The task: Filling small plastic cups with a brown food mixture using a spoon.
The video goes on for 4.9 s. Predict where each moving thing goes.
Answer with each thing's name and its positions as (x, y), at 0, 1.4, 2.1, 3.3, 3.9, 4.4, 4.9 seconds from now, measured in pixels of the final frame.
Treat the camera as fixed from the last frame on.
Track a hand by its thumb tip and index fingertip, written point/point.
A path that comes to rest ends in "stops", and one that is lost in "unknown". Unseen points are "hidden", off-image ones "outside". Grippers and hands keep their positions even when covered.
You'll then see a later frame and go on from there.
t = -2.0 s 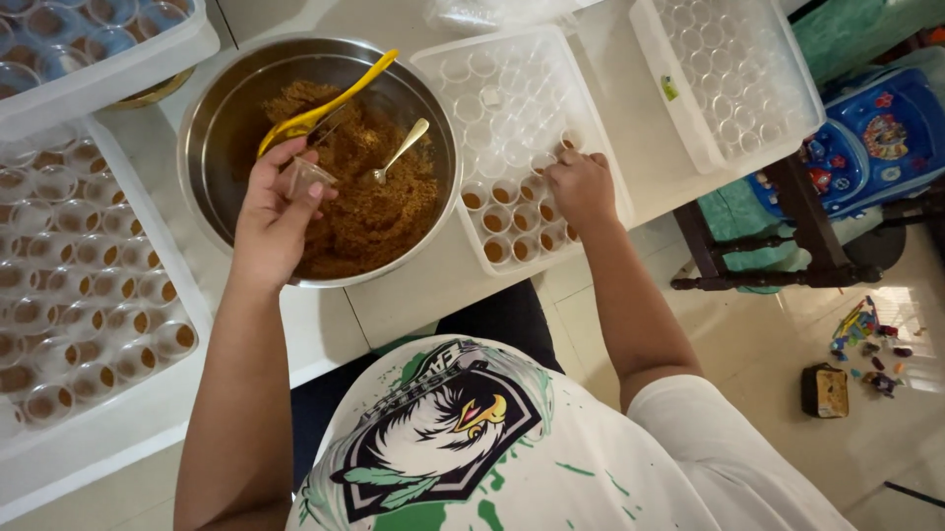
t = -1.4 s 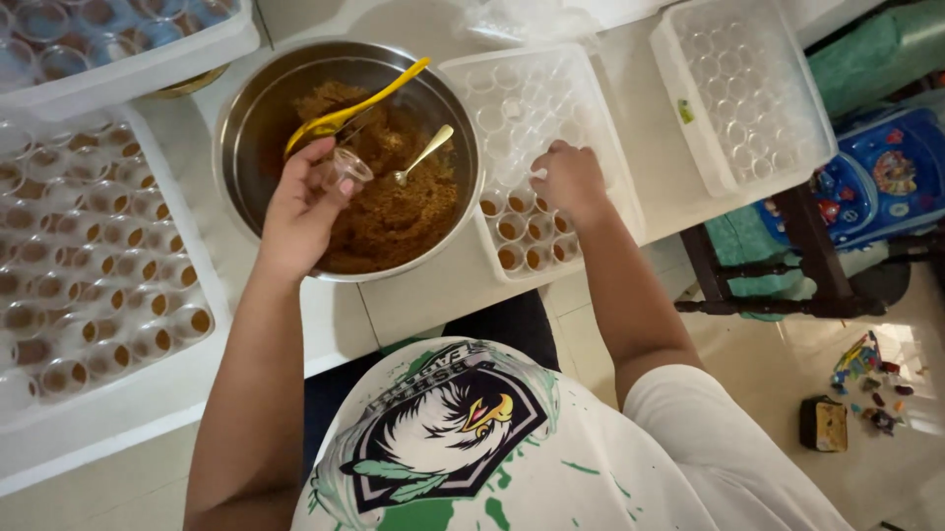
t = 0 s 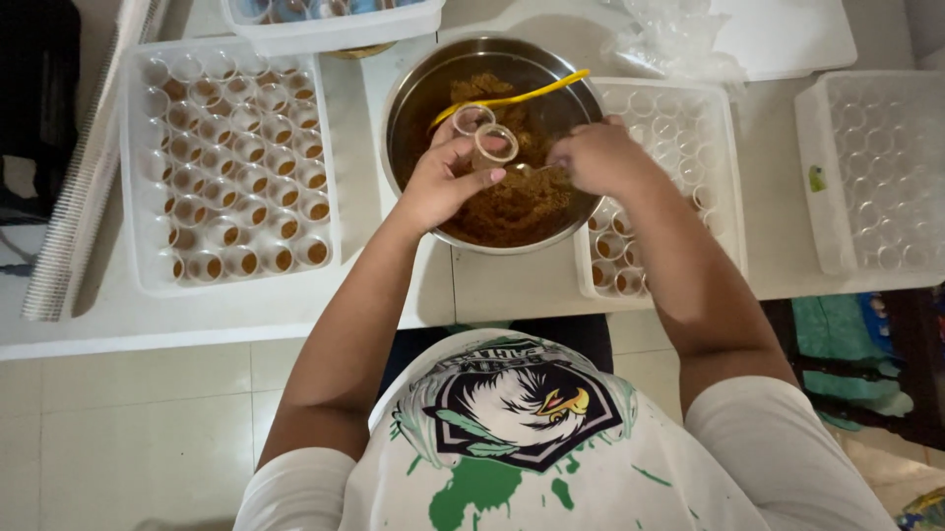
small metal spoon: (537, 167) (594, 139) stops
clear plastic tamping cup: (472, 121) (503, 125) (493, 150) (502, 142) (473, 130) stops
small clear plastic cup: (495, 146) (486, 152) (493, 165) (508, 162) (647, 136) (639, 208) hidden
left hand: (501, 176)/(503, 148) (471, 144)/(504, 164) (500, 180)/(492, 133) (506, 192)/(515, 168) (490, 164)/(494, 140) stops
right hand: (571, 171)/(554, 170) (539, 129)/(523, 126) (494, 188)/(505, 140) (522, 143)/(515, 127) (671, 151)/(670, 137) (650, 208)/(647, 206) (607, 212)/(613, 203)

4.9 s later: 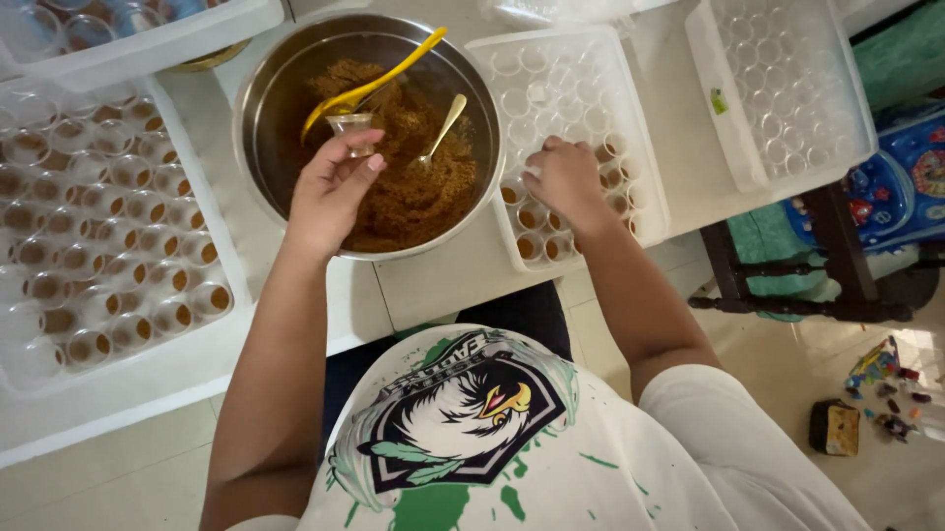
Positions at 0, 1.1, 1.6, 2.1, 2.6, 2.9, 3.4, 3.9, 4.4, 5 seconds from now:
small metal spoon: (442, 131) (422, 147) (420, 153) (377, 130) (428, 168) (426, 165) (370, 128) (376, 124) (382, 118) (382, 118)
clear plastic tamping cup: (351, 133) (332, 121) (323, 120) (333, 122) (323, 120) (322, 116) (330, 123) (362, 123) (388, 152) (382, 152)
small clear plastic cup: (532, 167) (360, 142) (351, 137) (366, 147) (356, 139) (357, 139) (365, 146) (382, 169) stops
left hand: (378, 163)/(378, 137) (385, 161)/(361, 133) (378, 156)/(357, 126) (392, 168)/(364, 133) (384, 157)/(359, 128) (384, 157)/(355, 123) (389, 165)/(354, 130) (407, 195)/(394, 151) (402, 182)/(408, 174) (397, 192)/(370, 135)
right hand: (524, 176)/(528, 165) (439, 124)/(411, 99) (458, 141)/(450, 147) (422, 117)/(416, 118) (454, 157)/(456, 161) (452, 152)/(451, 150) (413, 118)/(410, 114) (422, 129)/(396, 90) (404, 154)/(409, 157) (398, 197)/(392, 146)

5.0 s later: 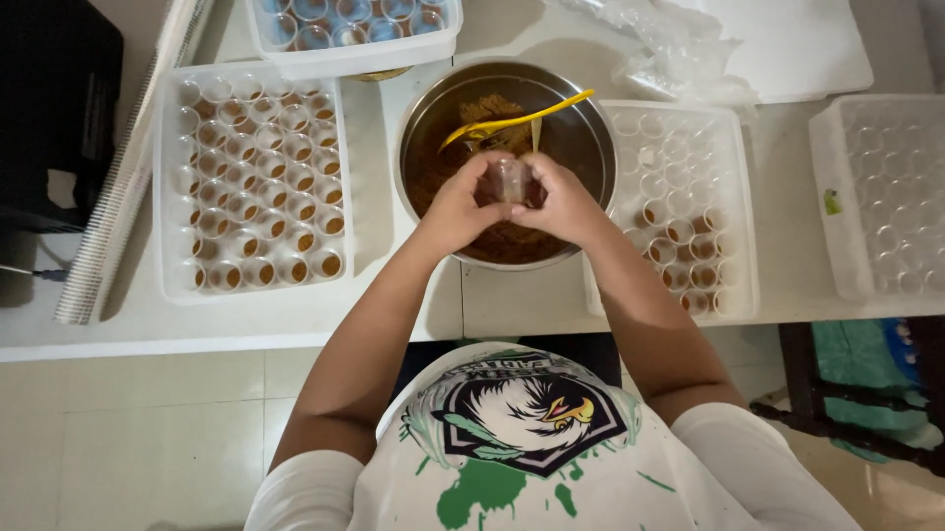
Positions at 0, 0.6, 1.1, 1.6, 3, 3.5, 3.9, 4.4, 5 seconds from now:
clear plastic tamping cup: (511, 176) (507, 175) (499, 170) (548, 132) (487, 170) (482, 167) (486, 173) (476, 160) (469, 150)
small clear plastic cup: (511, 192) (507, 191) (497, 184) (509, 185) (630, 229) (629, 225) (628, 223) hidden hidden
small clear plastic cup: hidden hidden hidden hidden hidden (615, 205) (631, 169) (541, 173) (521, 161)
left hand: (515, 212)/(508, 158) (517, 203)/(502, 158) (510, 199)/(490, 150) (515, 207)/(515, 182) (503, 186)/(508, 167) (501, 187)/(507, 170) (511, 202)/(508, 173) (505, 188)/(499, 157) (497, 183)/(498, 147)
right hand: (510, 217)/(519, 173) (507, 209)/(511, 167) (506, 205)/(515, 163) (563, 140)/(558, 138) (628, 233)/(626, 225) (609, 210)/(613, 204) (633, 170)/(635, 166) (581, 135)/(580, 126) (546, 159)/(546, 153)

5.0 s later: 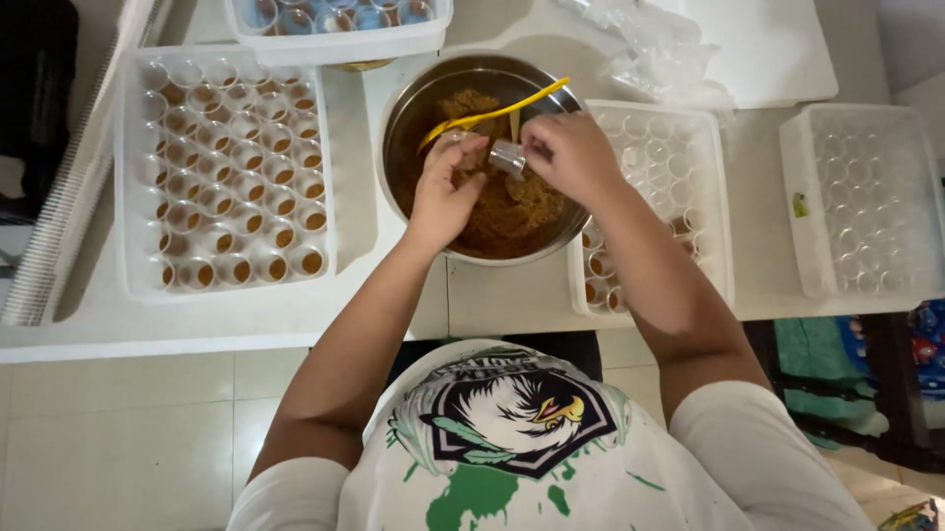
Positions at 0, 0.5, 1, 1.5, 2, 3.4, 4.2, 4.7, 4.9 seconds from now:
small metal spoon: (515, 145) (515, 145) (515, 145) (515, 145) (515, 145) (516, 143) (530, 177) (545, 171) (552, 165)
clear plastic tamping cup: (455, 145) (444, 136) (433, 139) (431, 135) (427, 135) (445, 135) (449, 143) stops
small clear plastic cup: (508, 158) (503, 152) (498, 149) (490, 158) (481, 175) (475, 142) (478, 146) (482, 151) (485, 152)
left hand: (483, 179)/(485, 143) (482, 157)/(470, 129) (481, 158)/(454, 124) (482, 158)/(451, 123) (463, 142)/(447, 119) (491, 169)/(480, 142) stops
right hand: (531, 156)/(531, 150) (517, 149)/(524, 142) (514, 155)/(515, 150) (502, 162)/(510, 164) (491, 175)/(498, 178) (519, 146)/(525, 151) (534, 194)/(534, 194) (562, 177)/(555, 171) (569, 169)/(563, 164)

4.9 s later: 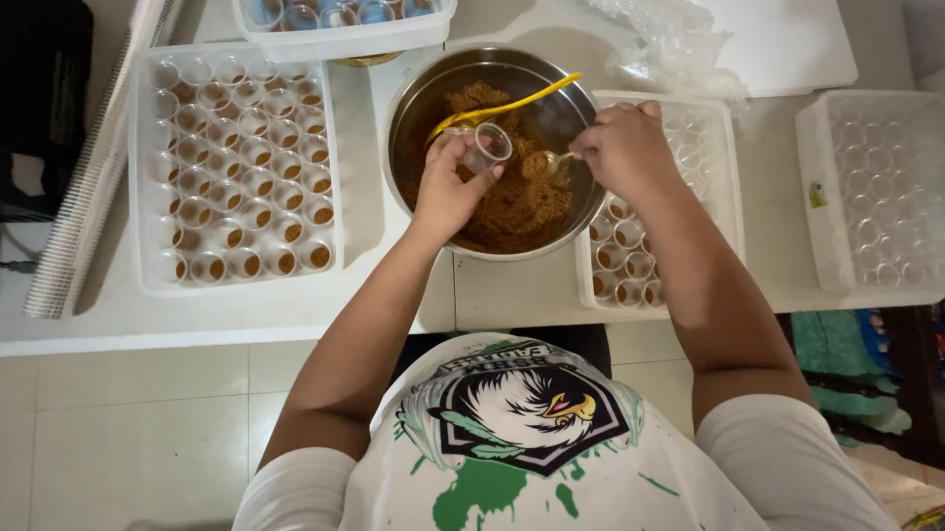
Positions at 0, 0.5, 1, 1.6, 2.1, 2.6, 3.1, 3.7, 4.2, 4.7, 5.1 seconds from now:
small metal spoon: (558, 158) (553, 130) (569, 112) (545, 183) (544, 172) (541, 159) stops
clear plastic tamping cup: (458, 139) (463, 142) (467, 139) (487, 140) (523, 142) (550, 128) (515, 170) (513, 183) (509, 190) (508, 170) (485, 166)
small clear plastic cup: (490, 146) (494, 153) (490, 154) (496, 165) (488, 158) (492, 157) (508, 187) (512, 197) (508, 203) (501, 192) (493, 192)
left hand: (499, 170)/(485, 142) (501, 180)/(490, 145) (505, 181)/(496, 146) (512, 193)/(509, 157) (505, 186)/(508, 165) (504, 180)/(490, 146) (525, 208)/(512, 185) (510, 215)/(508, 158) (499, 217)/(505, 168) (508, 221)/(505, 185) (495, 223)/(502, 189)
right hand: (578, 161)/(572, 157) (572, 129)/(575, 128) (590, 116)/(589, 118) (542, 157)/(537, 146) (530, 168)/(524, 157) (568, 149)/(565, 138) (519, 191)/(519, 189) (506, 218)/(519, 158) (503, 219)/(523, 171) (527, 199)/(516, 189) (526, 202)/(510, 168)

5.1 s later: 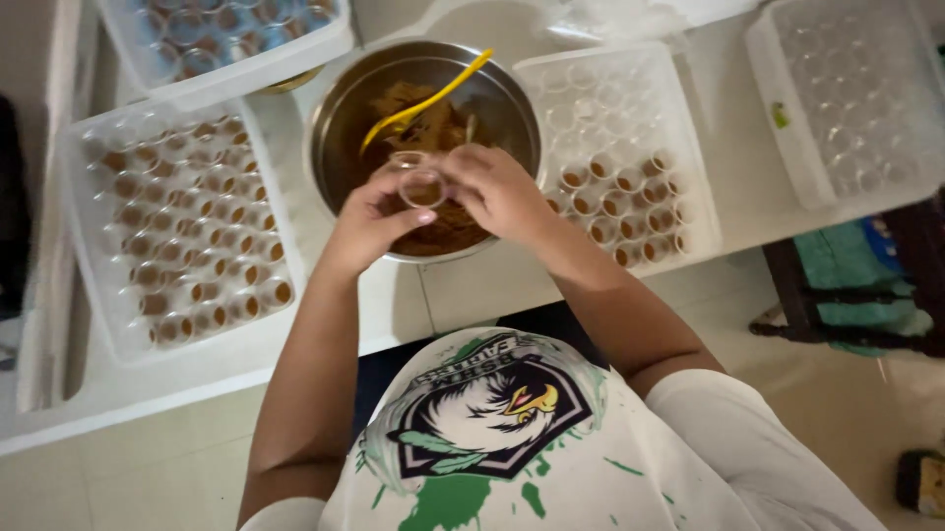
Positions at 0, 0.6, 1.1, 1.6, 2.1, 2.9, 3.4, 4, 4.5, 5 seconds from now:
clear plastic tamping cup: (408, 164) (404, 170) (400, 169) (397, 166) (405, 168) (399, 178) (372, 166) (397, 142) (445, 153) (418, 139)
small clear plastic cup: (422, 189) (555, 164) (548, 169) (568, 159) (561, 138) (501, 181) (425, 213) (411, 168) (465, 158) (437, 144)
left hand: (432, 219)/(432, 183) (398, 191)/(407, 184) (393, 189)/(400, 182) (393, 188)/(373, 165) (394, 181)/(378, 142) (409, 205)/(401, 183) (398, 185)/(369, 132) (432, 198)/(426, 169) (474, 186)/(477, 159) (453, 176)/(460, 151)
right hand: (461, 190)/(432, 160) (575, 165)/(555, 168) (553, 195)/(547, 181) (588, 182)/(577, 172) (583, 148)/(588, 145) (518, 195)/(514, 192) (448, 234)/(437, 227) (463, 135)/(453, 125) (508, 141)/(510, 115) (526, 110)/(517, 94)

